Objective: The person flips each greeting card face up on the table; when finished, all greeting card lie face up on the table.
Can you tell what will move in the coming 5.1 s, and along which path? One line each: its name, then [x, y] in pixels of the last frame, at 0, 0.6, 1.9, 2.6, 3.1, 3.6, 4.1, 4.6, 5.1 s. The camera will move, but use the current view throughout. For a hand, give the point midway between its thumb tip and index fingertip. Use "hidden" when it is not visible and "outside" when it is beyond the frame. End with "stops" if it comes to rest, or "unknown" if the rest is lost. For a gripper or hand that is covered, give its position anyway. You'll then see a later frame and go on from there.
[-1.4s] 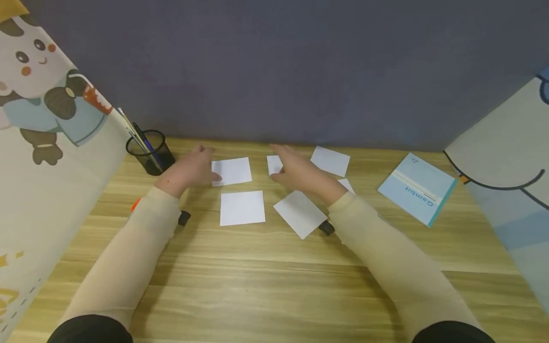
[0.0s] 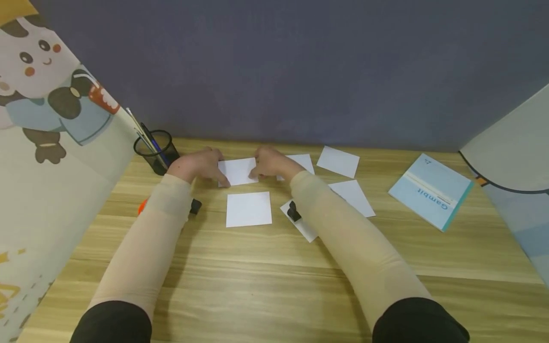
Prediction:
white greeting card with blossom print: [238, 172] [245, 161] [244, 161] [232, 175] stops

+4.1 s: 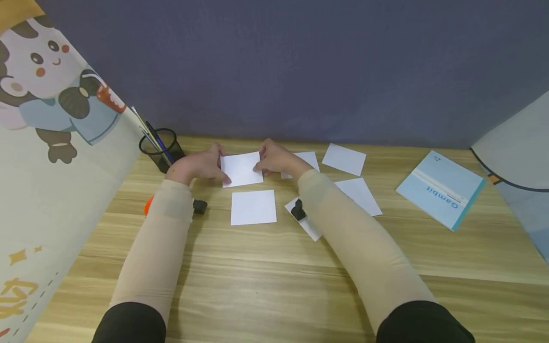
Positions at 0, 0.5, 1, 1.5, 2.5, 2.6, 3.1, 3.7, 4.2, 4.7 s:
white greeting card with blossom print: [242, 170] [241, 169] [241, 167] [242, 163] [243, 161] [244, 160] [245, 157] [246, 146] [247, 142] [249, 150]
left hand: [228, 168] [227, 166] [226, 162] [227, 156] [228, 150] [228, 150] [229, 148] [228, 148] [230, 148] [233, 157]
right hand: [259, 161] [259, 159] [260, 156] [263, 152] [265, 150] [265, 150] [268, 149] stops

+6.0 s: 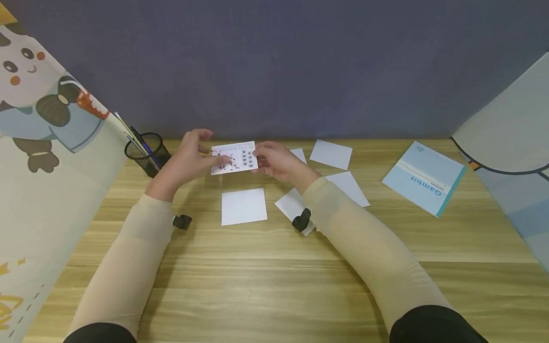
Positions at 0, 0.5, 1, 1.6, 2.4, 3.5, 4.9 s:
white greeting card with blossom print: [234, 158] [230, 164] [229, 170] stops
left hand: [220, 145] [220, 159] [219, 165] [219, 168] [217, 169] [235, 201] [235, 210]
right hand: [253, 151] [247, 157] [246, 162] [246, 173] [247, 173] [257, 168] [263, 199]

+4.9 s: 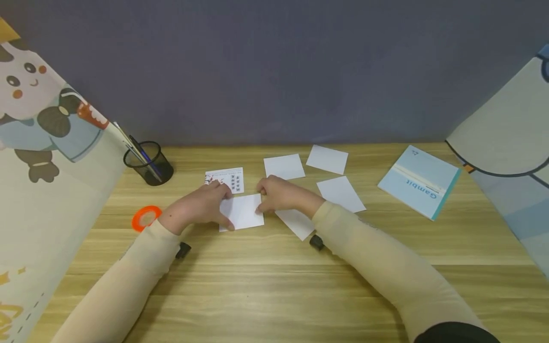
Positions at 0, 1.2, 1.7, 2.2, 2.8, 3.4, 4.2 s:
white greeting card with blossom print: [241, 212] [241, 213] [242, 212] [242, 212] [241, 210] [240, 211] [239, 195]
left hand: [232, 215] [234, 215] [232, 214] [233, 215] [232, 212] [230, 208] [225, 192]
right hand: [260, 204] [260, 204] [260, 203] [260, 202] [258, 200] [257, 198] [259, 183]

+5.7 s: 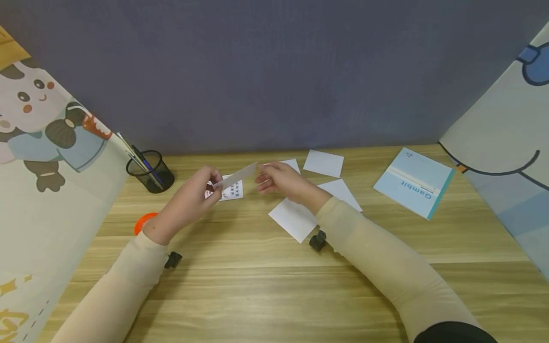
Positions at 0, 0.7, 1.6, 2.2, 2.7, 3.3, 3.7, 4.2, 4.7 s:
white greeting card with blossom print: [235, 178] [240, 183] [245, 190] [244, 190] [241, 198] [241, 206] [240, 211] [239, 214] [238, 216]
left hand: [220, 186] [225, 197] [228, 210] [225, 185] [227, 193] [228, 203] [227, 208] [226, 212] [226, 213]
right hand: [259, 169] [259, 171] [261, 177] [262, 178] [259, 186] [257, 192] [257, 195] [256, 201] [255, 202]

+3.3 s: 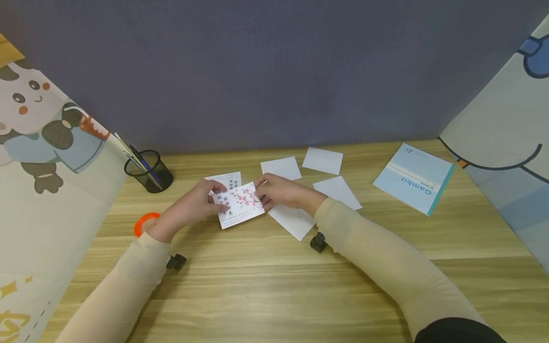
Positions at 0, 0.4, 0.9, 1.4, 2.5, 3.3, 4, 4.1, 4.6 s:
white greeting card with blossom print: [238, 205] [238, 210] [237, 213] [236, 215] [241, 220] stops
left hand: [227, 202] [226, 207] [225, 211] [225, 212] [265, 200] [292, 208] [287, 212] stops
right hand: [256, 190] [255, 194] [255, 199] [254, 201] [292, 195] [314, 215] [311, 218] stops

